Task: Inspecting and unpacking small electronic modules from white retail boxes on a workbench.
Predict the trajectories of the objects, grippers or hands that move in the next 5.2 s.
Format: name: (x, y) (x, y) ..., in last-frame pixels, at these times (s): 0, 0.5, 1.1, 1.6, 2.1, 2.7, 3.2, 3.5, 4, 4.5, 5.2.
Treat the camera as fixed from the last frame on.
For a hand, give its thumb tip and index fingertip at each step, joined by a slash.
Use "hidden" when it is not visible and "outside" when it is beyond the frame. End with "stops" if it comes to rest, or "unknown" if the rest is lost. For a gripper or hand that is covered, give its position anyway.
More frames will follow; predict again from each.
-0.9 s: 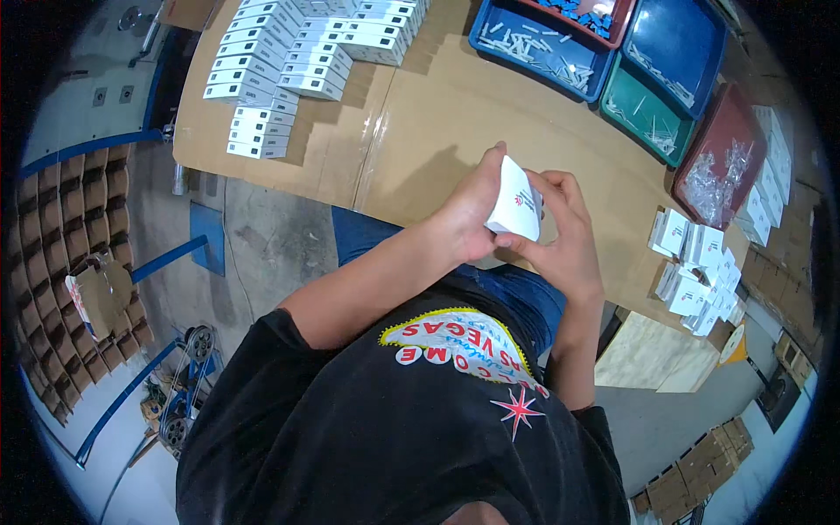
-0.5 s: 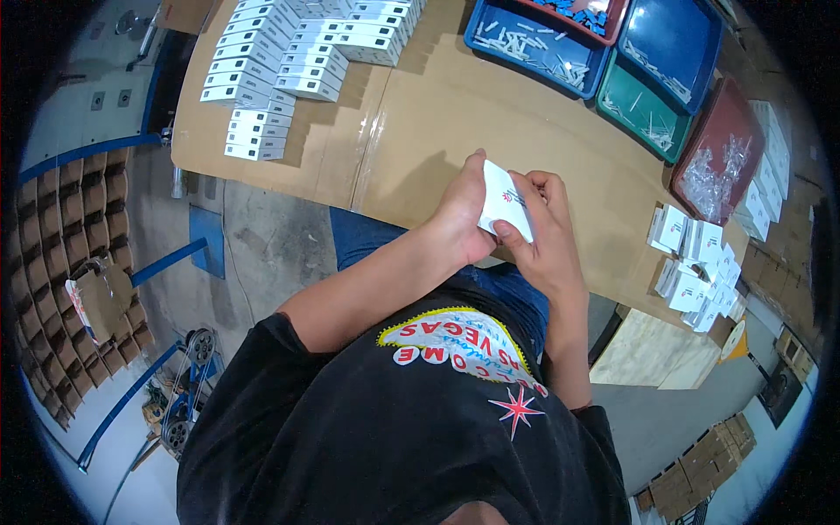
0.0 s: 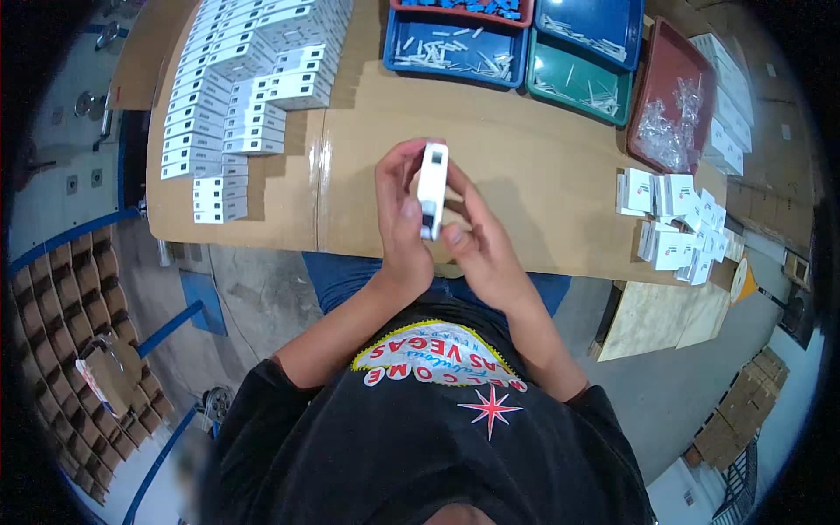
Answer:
small white retail box: (432, 192) (446, 186) (492, 208) (500, 227) (493, 222) (491, 226) (485, 211) (483, 202) (466, 183) (445, 179) (315, 59)
left hand: (411, 187)/(417, 140) (433, 171)/(449, 142) (481, 239)/(481, 192) (481, 252)/(490, 214) (473, 245)/(482, 211) (475, 241)/(481, 209) (461, 228)/(463, 190) (454, 217)/(456, 183) (440, 202)/(441, 172) (357, 234)/(374, 220) (339, 262)/(339, 264)
right hand: (434, 227)/(458, 161) (438, 242)/(468, 151) (469, 233)/(498, 181) (477, 234)/(506, 201) (475, 236)/(497, 194) (481, 241)/(493, 206) (486, 226)/(490, 201) (498, 216)/(495, 195) (482, 194)/(492, 168) (454, 181)/(450, 165) (293, 66)/(305, 42)

